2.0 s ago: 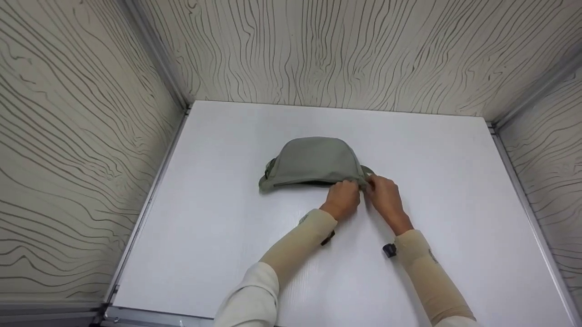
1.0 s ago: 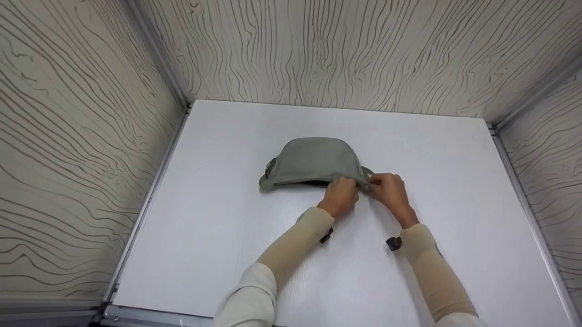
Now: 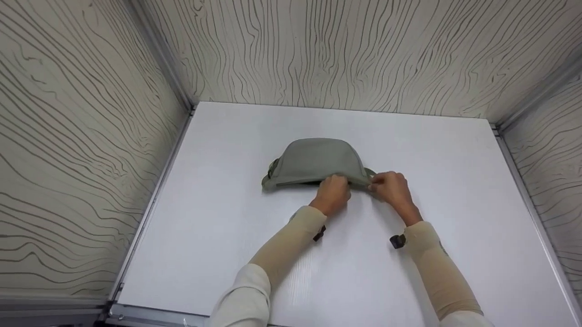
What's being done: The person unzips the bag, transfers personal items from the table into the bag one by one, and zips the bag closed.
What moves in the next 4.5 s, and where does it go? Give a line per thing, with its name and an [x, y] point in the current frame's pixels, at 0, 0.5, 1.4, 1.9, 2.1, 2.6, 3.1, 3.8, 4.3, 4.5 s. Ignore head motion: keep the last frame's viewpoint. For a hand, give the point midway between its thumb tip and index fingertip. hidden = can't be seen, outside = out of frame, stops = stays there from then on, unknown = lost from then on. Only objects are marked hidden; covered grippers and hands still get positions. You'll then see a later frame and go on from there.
left hand: [351, 198] [350, 197] [342, 197] [340, 196] [338, 194] [335, 195] [332, 194] [326, 195] stops

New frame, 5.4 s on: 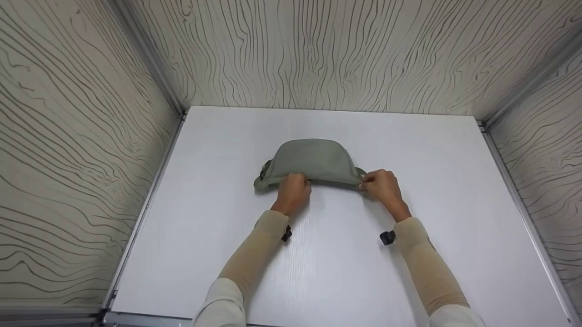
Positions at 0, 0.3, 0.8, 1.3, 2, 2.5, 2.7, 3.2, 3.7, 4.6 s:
left hand: [311, 193] [309, 193] [308, 193] [302, 193] [299, 194] [296, 194] [296, 194] [293, 194] [289, 195] [284, 195]

